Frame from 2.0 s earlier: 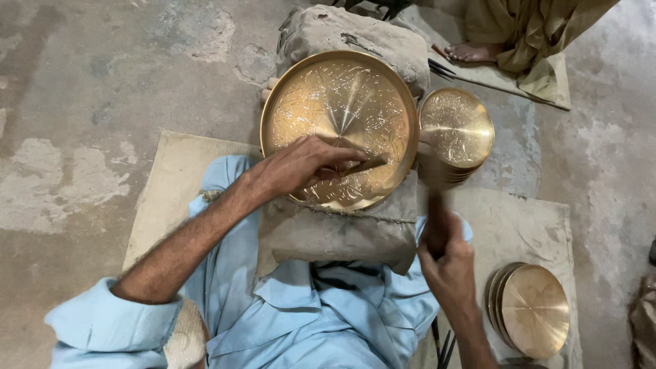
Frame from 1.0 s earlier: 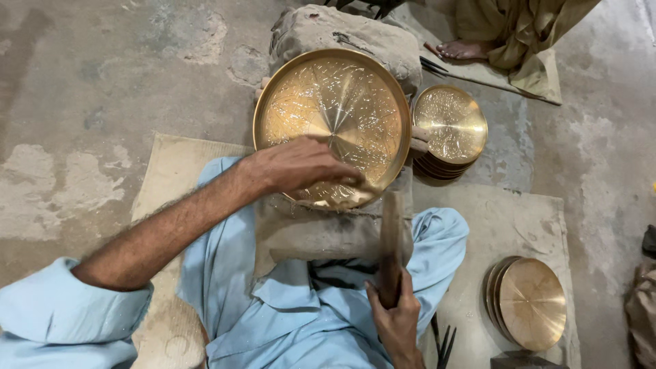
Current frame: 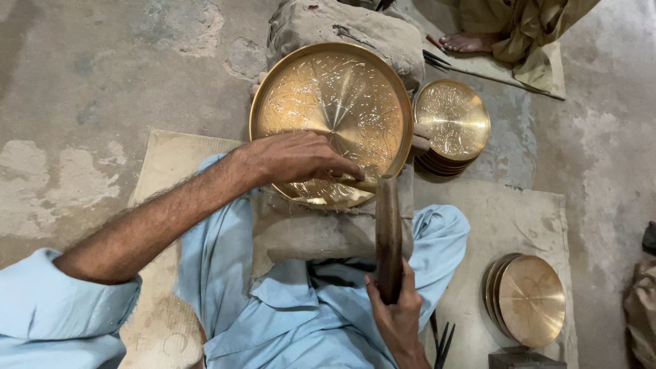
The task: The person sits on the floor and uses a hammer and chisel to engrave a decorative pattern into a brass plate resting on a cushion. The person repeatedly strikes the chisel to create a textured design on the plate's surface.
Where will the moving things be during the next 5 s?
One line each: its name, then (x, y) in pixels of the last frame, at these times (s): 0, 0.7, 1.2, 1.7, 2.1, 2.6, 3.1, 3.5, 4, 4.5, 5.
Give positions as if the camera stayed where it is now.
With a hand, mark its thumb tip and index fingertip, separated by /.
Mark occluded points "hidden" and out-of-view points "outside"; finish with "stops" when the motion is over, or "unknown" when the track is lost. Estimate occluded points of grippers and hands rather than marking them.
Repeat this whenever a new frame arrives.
wooden mallet stick: (388, 244) (395, 235) (405, 176) (423, 122) (409, 131) (429, 111) (426, 123) (439, 155) (411, 177) (406, 164) (413, 148)
small chisel: (351, 182) (351, 173) (337, 146) (319, 130) (318, 132) (329, 137) (330, 138) (331, 140) (340, 158) (336, 149) (324, 141)
left hand: (339, 180)/(367, 173) (329, 164)/(357, 162) (320, 162)/(343, 130) (319, 155)/(316, 120) (316, 150)/(322, 120) (319, 158)/(327, 122) (319, 162)/(331, 126) (318, 163)/(331, 130) (323, 171)/(354, 147) (319, 164)/(342, 133) (315, 164)/(324, 131)
right hand: (367, 283)/(391, 261) (378, 275)/(399, 253) (422, 229)/(428, 180) (432, 172)/(437, 104) (436, 169)/(423, 107) (443, 161)/(453, 105) (435, 164)/(448, 110) (438, 197)/(452, 149) (430, 220)/(433, 173) (435, 203)/(433, 159) (435, 176)/(423, 130)

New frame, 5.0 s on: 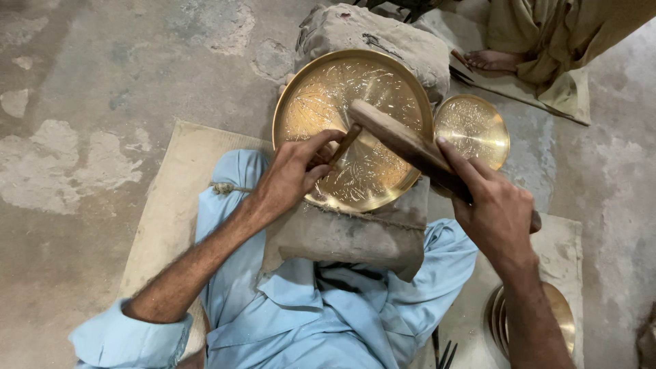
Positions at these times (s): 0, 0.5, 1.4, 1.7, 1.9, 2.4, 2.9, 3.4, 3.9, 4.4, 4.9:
wooden mallet stick: (433, 161) (435, 164) (446, 144) (444, 135) (435, 146) (431, 147) (436, 180) (441, 244) (429, 288) (408, 274) (457, 177)
small chisel: (343, 147) (348, 148) (350, 147) (348, 146) (348, 145) (350, 146) (357, 159) (365, 187) (361, 203) (361, 198) (302, 130)
left hand: (333, 169)/(345, 137) (334, 168)/(351, 134) (336, 169)/(350, 133) (337, 167)/(349, 133) (338, 166)/(350, 136) (337, 169)/(351, 136) (337, 177)/(362, 143) (345, 181)/(377, 173) (345, 190)/(373, 192) (341, 187)/(373, 186) (306, 160)/(301, 117)
right hand: (453, 192)/(445, 144) (461, 199)/(452, 154) (462, 195)/(473, 142) (463, 186)/(473, 127) (463, 184)/(461, 131) (455, 190)/(457, 140) (444, 226)/(460, 177) (418, 271)/(451, 243) (391, 293)/(422, 283) (386, 293)/(415, 266) (423, 204)/(445, 188)

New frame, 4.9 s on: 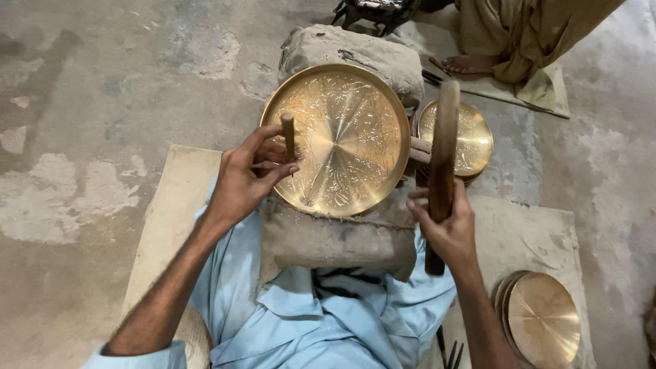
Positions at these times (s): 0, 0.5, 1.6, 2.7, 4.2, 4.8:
wooden mallet stick: (442, 174) (421, 116) (401, 121) (401, 113) (411, 150) (438, 207)
small chisel: (289, 141) (295, 148) (319, 163) (321, 163) (330, 169) (356, 187)
left hand: (295, 168)/(287, 129) (303, 177)/(290, 137) (325, 186)/(319, 151) (325, 187)/(320, 155) (326, 191)/(327, 156) (335, 204)/(361, 174)
right hand: (412, 203)/(432, 185) (396, 156)/(421, 128) (428, 167)/(428, 111) (426, 158)/(423, 94) (441, 170)/(427, 131) (435, 235)/(446, 208)

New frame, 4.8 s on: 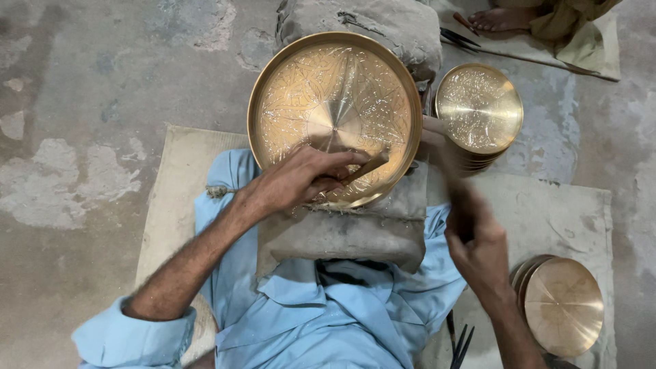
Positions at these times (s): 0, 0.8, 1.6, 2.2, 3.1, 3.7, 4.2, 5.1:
wooden mallet stick: (456, 190) (438, 221) (475, 237) (434, 188) (401, 78) (411, 110) (418, 110) (432, 121)
small chisel: (364, 169) (366, 176) (370, 194) (356, 169) (308, 152) (319, 147) (320, 149) (324, 151)
left hand: (341, 187)/(369, 155) (341, 182)/(371, 164) (347, 194)/(377, 182) (330, 181)/(356, 156) (321, 176)/(302, 142) (323, 173)/(316, 131) (322, 173)/(318, 132) (327, 178)/(321, 134)
right hand: (452, 220)/(466, 191) (440, 249)/(454, 218) (439, 232)/(469, 218) (451, 221)/(459, 188) (436, 134)/(423, 55) (439, 146)/(420, 86) (443, 147)/(420, 88) (457, 154)/(442, 101)

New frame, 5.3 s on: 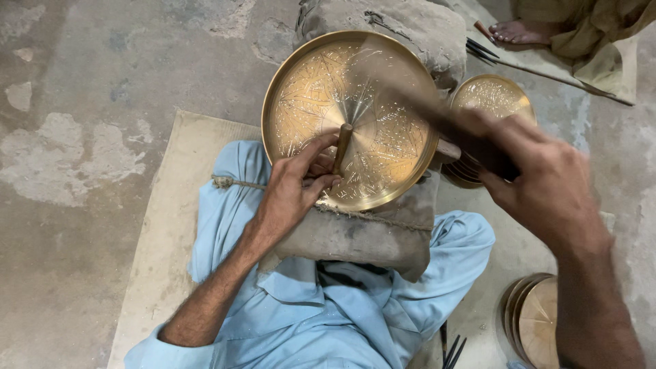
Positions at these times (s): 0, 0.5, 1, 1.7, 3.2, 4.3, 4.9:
wooden mallet stick: (456, 128) (455, 148) (504, 143) (464, 160) (459, 139) (440, 138) (449, 134)
small chisel: (341, 151) (345, 150) (314, 134) (356, 147) (347, 143) (340, 138) (342, 142)
left hand: (337, 178)/(339, 134) (340, 180)/(344, 134) (321, 160)/(311, 118) (339, 168)/(360, 130) (338, 167)/(351, 129) (337, 164)/(340, 128) (338, 164)/(343, 128)
right hand: (478, 171)/(472, 115) (470, 179)/(463, 140) (483, 197)/(511, 154) (455, 199)/(490, 163) (467, 178)/(476, 127) (467, 182)/(466, 121) (467, 174)/(468, 115)

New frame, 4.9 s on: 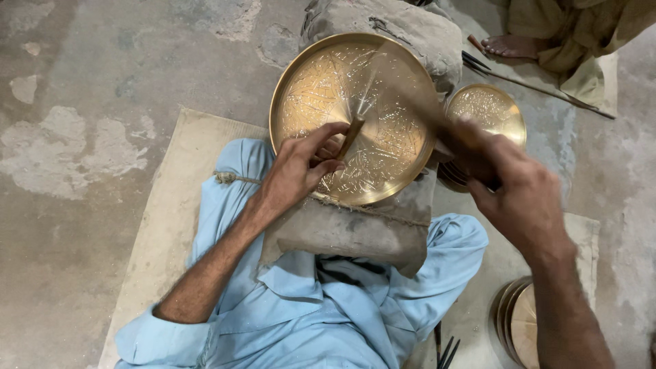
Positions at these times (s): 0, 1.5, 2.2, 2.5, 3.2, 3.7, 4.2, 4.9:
wooden mallet stick: (451, 135) (459, 182) (450, 169) (451, 171) (452, 183) (466, 139) (471, 136) (486, 114)
small chisel: (347, 141) (361, 131) (370, 141) (377, 148) (380, 154) (360, 134) (359, 130) (361, 127)
left hand: (343, 163)/(349, 129) (348, 152)/(364, 121) (349, 157)/(375, 130) (356, 163)/(383, 138) (355, 163)/(385, 150) (351, 156)/(365, 125) (345, 154)/(361, 119) (347, 149)/(360, 116)
right hand: (467, 174)/(470, 117) (452, 220)/(478, 183) (469, 205)/(489, 158) (461, 208)/(482, 170) (454, 214)/(475, 183) (479, 176)/(488, 128) (481, 176)/(489, 125) (482, 170)/(512, 115)

